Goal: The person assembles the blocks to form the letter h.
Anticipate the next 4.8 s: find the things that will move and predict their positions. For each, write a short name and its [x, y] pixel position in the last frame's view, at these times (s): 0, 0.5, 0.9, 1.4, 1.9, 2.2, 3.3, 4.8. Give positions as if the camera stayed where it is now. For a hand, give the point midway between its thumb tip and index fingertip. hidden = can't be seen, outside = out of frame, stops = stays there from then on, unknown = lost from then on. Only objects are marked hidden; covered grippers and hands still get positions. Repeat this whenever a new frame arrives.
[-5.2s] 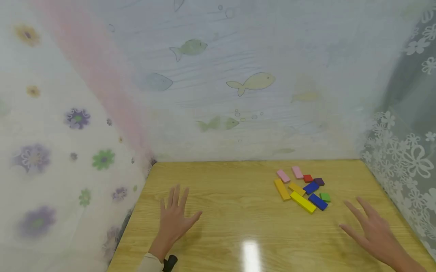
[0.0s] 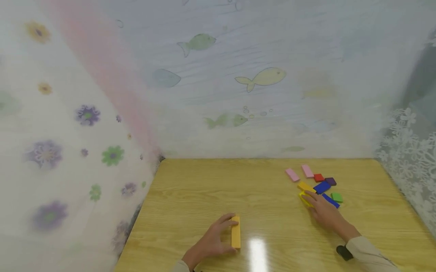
long orange block: [236, 233] [231, 237] [230, 240] stops
long yellow block: [307, 200] [307, 205] [307, 205] [307, 207] [305, 202] [304, 198] [287, 189] [253, 197]
left hand: [236, 236] [231, 242] stops
right hand: [303, 201] [304, 206] [305, 207] [302, 207] [300, 202] [298, 198] [281, 190] [248, 196]

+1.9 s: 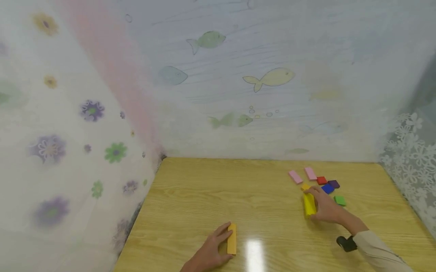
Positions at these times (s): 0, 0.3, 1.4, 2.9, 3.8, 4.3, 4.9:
long yellow block: [309, 204] [308, 200] [291, 191] [257, 198] [246, 203] [242, 206] [235, 209]
right hand: [304, 204] [302, 200] [285, 191] [252, 197] [241, 203] [237, 205] [230, 209]

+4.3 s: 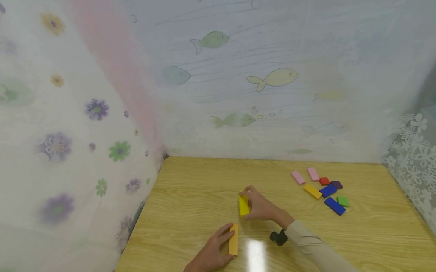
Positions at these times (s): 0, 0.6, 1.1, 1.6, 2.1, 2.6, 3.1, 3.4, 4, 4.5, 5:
long yellow block: [244, 206] [238, 209] stops
left hand: [234, 243] [234, 243] [234, 244] [234, 244] [234, 243] [234, 243] [236, 244] [236, 244] [236, 244] [234, 230] [236, 225]
right hand: [239, 205] [233, 208] [231, 210] [230, 211] [231, 211] [232, 211] [234, 212] [234, 212] [233, 213] [235, 208] [247, 202]

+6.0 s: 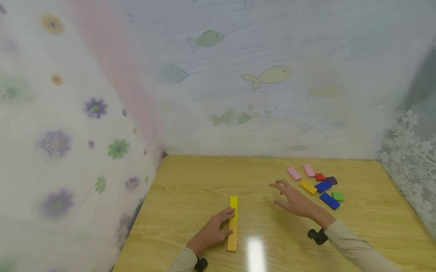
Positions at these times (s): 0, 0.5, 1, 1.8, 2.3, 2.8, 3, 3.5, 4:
right hand: [268, 192] [283, 189] [291, 184] [295, 175] [288, 171] [284, 171] stops

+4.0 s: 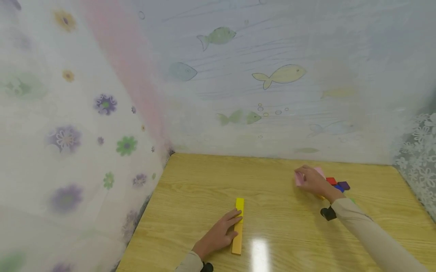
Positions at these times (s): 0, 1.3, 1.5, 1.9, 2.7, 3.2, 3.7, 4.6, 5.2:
pink block: [299, 179] [284, 178] [281, 178] [275, 178] [262, 179] [255, 180] [247, 184] [243, 189] [241, 191]
right hand: [294, 177] [278, 177] [275, 177] [269, 177] [256, 178] [249, 180] [243, 184] [238, 188] [237, 190]

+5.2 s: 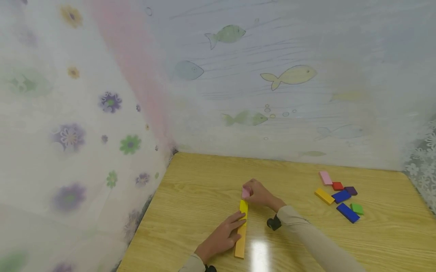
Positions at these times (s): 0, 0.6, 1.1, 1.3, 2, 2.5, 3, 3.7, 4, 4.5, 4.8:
right hand: [241, 192] [241, 193] [242, 193] [243, 191] [250, 186] [265, 182] [279, 178] [296, 175] [302, 175] [311, 174] [317, 173]

